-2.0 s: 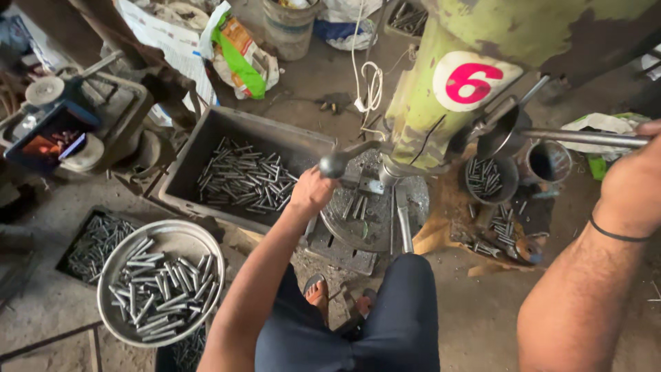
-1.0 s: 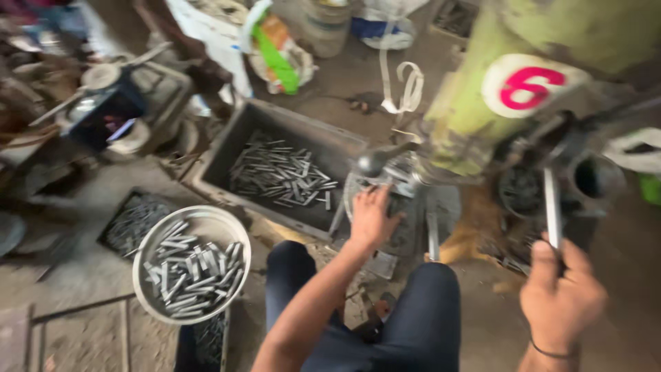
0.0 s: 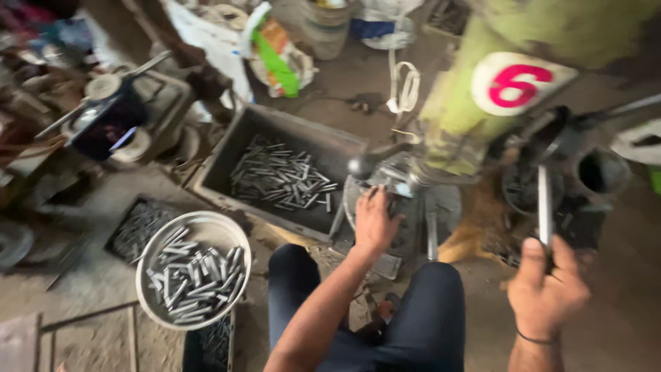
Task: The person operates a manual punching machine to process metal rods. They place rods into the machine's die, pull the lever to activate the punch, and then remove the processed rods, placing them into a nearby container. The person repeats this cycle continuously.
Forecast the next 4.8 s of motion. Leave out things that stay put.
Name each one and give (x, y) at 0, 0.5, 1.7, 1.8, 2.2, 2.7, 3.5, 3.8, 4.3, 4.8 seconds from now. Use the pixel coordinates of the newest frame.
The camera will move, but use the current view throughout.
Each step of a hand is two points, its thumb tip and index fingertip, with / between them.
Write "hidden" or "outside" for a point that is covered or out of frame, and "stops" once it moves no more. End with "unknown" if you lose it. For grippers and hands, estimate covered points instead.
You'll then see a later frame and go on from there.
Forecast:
three-spoke feed handle with black knobs: (553, 132) (553, 135) (549, 136) (550, 136) (550, 137) (563, 139) (576, 148) (582, 149) (585, 148) (588, 147)
left hand: (402, 219)/(386, 189) (400, 218)/(390, 197) (415, 226)/(411, 195) (420, 226)/(414, 193) (395, 209)/(387, 195) (399, 213)/(385, 188) (407, 219)/(396, 201) (408, 220)/(397, 202) (409, 220)/(399, 204) (410, 219)/(401, 206)
right hand: (534, 246)/(543, 241) (530, 240)/(538, 237) (522, 237)/(531, 234) (522, 237)/(530, 234) (524, 237)/(533, 232) (528, 236)/(535, 231) (534, 236)/(542, 228) (536, 234)/(547, 226) stops

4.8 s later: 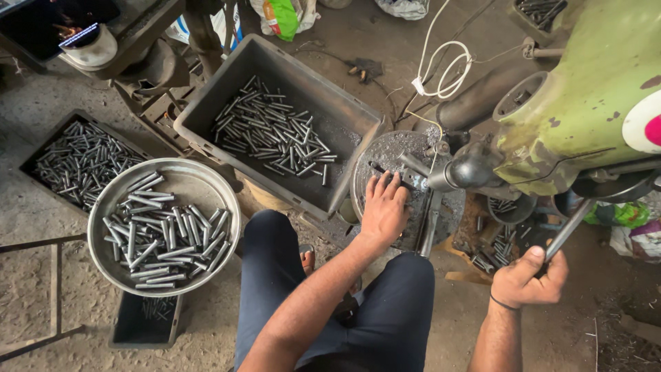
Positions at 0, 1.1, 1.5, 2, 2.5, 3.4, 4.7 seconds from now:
left hand: (409, 211)/(403, 196) (409, 211)/(404, 197) (409, 210)/(405, 196) (405, 207)/(405, 197) (410, 210)/(406, 198) (408, 207)/(406, 197) (405, 250)/(405, 240)
right hand: (537, 250)/(547, 243) (554, 277)/(560, 268) (504, 205)/(500, 204) (447, 127)/(446, 139) (437, 122)/(441, 133) (436, 123)/(440, 135) (509, 272)/(470, 287)

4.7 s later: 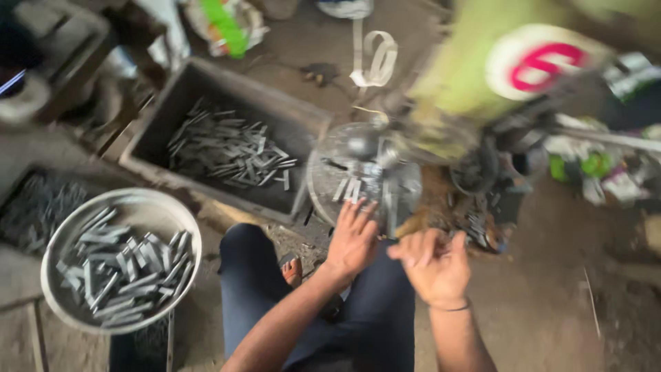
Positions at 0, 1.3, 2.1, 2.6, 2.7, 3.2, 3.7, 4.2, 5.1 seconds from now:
long steel tongs: (390, 207) (390, 207) (416, 207) (449, 245) (448, 245) (457, 236) (445, 238) (446, 226) (397, 205)
left hand: (373, 237)/(371, 228) (364, 253)/(368, 232) (393, 252)/(409, 243) (407, 242)/(426, 235) (410, 240)/(428, 233) (420, 206)/(424, 195) (415, 201)/(416, 195) (433, 215)/(434, 209) (321, 195)/(317, 190)

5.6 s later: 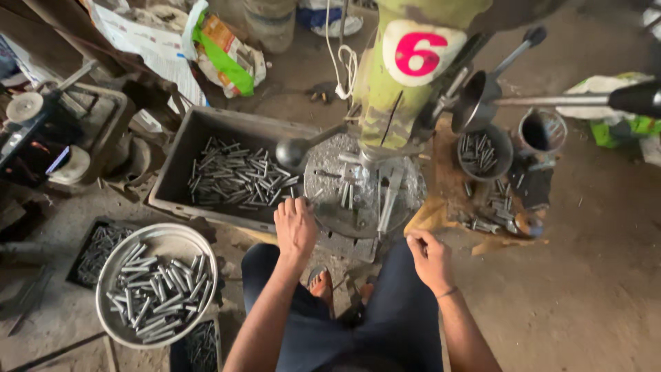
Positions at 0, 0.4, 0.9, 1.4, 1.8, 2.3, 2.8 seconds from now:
short steel rod: hidden hidden hidden (341, 162) (324, 170) (329, 168) (354, 160)
left hand: (312, 206)/(307, 204) (325, 182)/(326, 177) (335, 192)/(340, 155) (327, 161)/(327, 148) (300, 172)/(300, 162) (312, 170)/(311, 165) (342, 164)/(350, 151)
right hand: (409, 236)/(411, 230) (411, 242)/(411, 235) (401, 223)/(402, 217) (427, 247)/(428, 242) (435, 250)/(436, 245) (437, 250)/(438, 245) (531, 106)/(494, 105)

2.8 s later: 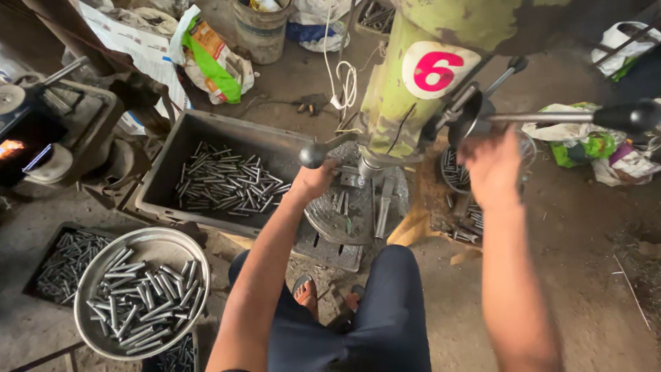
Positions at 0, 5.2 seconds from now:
left hand: (336, 172)/(344, 160) (224, 241)/(220, 240)

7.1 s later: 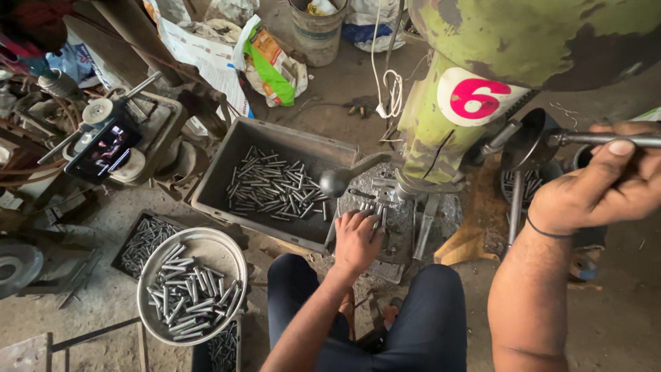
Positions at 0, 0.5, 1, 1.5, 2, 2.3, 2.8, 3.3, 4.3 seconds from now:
three-spoke feed handle with black knobs: (531, 139) (531, 140) (532, 139) (525, 135) (541, 129) (540, 129) (523, 127) stops
long steel tongs: (426, 227) (426, 227) (426, 227) (426, 227) (426, 227) (426, 227) (426, 227) (426, 224) (511, 237)
left hand: (382, 230)/(377, 216) (395, 225)/(385, 200) (395, 225)/(386, 208) (394, 222)/(386, 202) (399, 221)/(391, 200) (399, 219)/(392, 200) (404, 245)/(402, 228) (416, 268)/(427, 258) (479, 237)/(473, 223)
right hand: (623, 139)/(620, 140) (623, 147)/(644, 138) (625, 117)/(641, 106) (561, 110)/(545, 105) (584, 95)/(560, 99) (575, 94)/(562, 105) (540, 141)/(539, 158) (435, 240)/(442, 242) (470, 252)/(483, 242)

